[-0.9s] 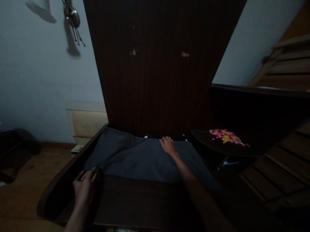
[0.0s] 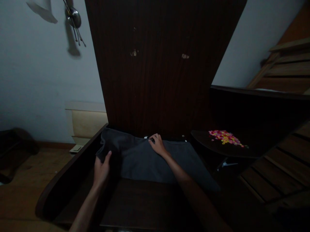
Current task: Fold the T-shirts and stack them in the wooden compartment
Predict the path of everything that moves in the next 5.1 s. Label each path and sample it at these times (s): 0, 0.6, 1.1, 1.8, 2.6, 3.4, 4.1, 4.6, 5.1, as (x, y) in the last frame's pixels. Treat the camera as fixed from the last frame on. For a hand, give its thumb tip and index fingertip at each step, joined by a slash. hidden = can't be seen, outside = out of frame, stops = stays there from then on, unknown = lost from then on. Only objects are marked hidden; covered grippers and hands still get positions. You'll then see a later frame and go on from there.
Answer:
gray T-shirt: (151, 161) (162, 161) (163, 162) (163, 162) (164, 162) (164, 161) (164, 162) (165, 162) (167, 161)

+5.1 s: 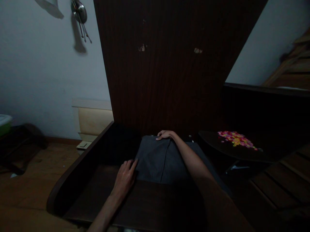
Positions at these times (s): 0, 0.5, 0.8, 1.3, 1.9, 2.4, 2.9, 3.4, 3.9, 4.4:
left hand: (133, 171)/(139, 161) (149, 171)/(153, 169) (163, 180)/(164, 172) (169, 185)/(172, 181) (175, 190)/(173, 189) (175, 184)/(172, 183) (181, 192)/(177, 187) (168, 190)/(170, 177) (137, 178)/(141, 165) (134, 176)/(139, 166)
right hand: (156, 142)/(157, 140) (166, 141)/(163, 136) (165, 141)/(166, 140) (167, 140)/(170, 139) (169, 142)/(174, 143) (169, 143)/(172, 144) (173, 147)/(177, 148) (173, 144)/(177, 145) (174, 147)/(174, 144) (172, 146)/(174, 148)

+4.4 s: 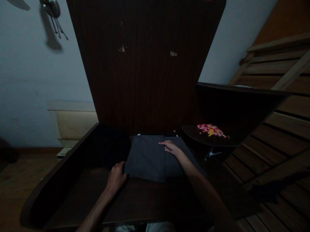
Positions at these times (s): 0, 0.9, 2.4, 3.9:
gray T-shirt: (160, 159) (161, 158) (145, 158) (152, 155)
left hand: (123, 174)/(128, 165) (136, 151)/(137, 154) (135, 184)/(137, 169) (179, 171)/(181, 164)
right hand: (158, 142)/(160, 143) (179, 145)/(181, 145) (156, 144)/(159, 145) (169, 137)/(172, 138)

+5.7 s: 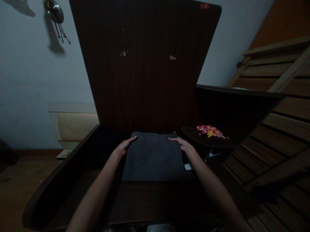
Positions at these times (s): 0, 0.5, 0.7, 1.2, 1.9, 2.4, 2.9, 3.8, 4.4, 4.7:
gray T-shirt: (155, 157) (158, 134) (159, 122) (159, 150) stops
left hand: (138, 138)/(139, 141) (135, 118)/(137, 114) (137, 113)/(139, 109) (142, 168)/(144, 162) (141, 165)/(148, 162) (147, 162)/(145, 164) (165, 163)/(163, 149) (157, 150)/(155, 142) (161, 156)/(158, 146) (160, 156)/(157, 147)

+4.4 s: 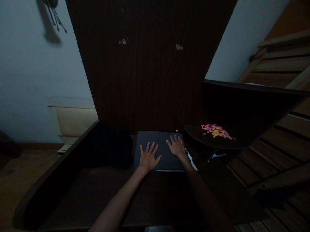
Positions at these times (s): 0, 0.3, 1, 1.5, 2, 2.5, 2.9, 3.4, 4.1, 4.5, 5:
left hand: (161, 156)/(158, 145) (160, 156)/(158, 146) (139, 144)/(139, 143) (147, 153)/(147, 148) (147, 150)/(149, 148) (147, 149)/(149, 146) (144, 151)/(146, 148) (146, 142)/(141, 139) (145, 145)/(143, 137) (150, 147)/(149, 142) (159, 161)/(158, 150)
right hand: (167, 141)/(171, 136) (169, 142)/(172, 137) (184, 144)/(185, 146) (181, 147)/(182, 149) (184, 150)/(187, 157) (184, 161)/(182, 160) (191, 149)/(190, 149) (176, 145)/(176, 144) unknown

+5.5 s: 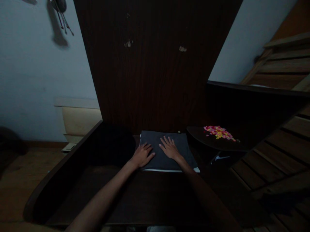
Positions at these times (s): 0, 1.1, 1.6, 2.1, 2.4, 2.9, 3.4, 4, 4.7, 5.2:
gray T-shirt: (165, 151) (169, 163) stops
black T-shirt with pink print: (113, 146) (125, 137) (137, 145) (135, 144) (138, 143) (143, 138) (147, 135) (136, 153) (149, 143) (151, 147)
left hand: (155, 154)/(155, 148) (108, 114)/(110, 113) (150, 153)/(146, 140) (140, 150)/(142, 151) (118, 131)/(119, 133) (118, 124)/(116, 125) (114, 115)/(111, 115) (140, 125)/(148, 131) (137, 149)/(136, 149) (130, 141)/(131, 141)
right hand: (159, 146)/(160, 139) (151, 134)/(148, 137) (176, 113)/(176, 119) (176, 122)/(171, 124) (169, 137)/(169, 135) (185, 127)/(181, 125) (201, 119)/(199, 117) (152, 149)/(141, 136) (165, 127)/(167, 122) (177, 132)/(173, 127)

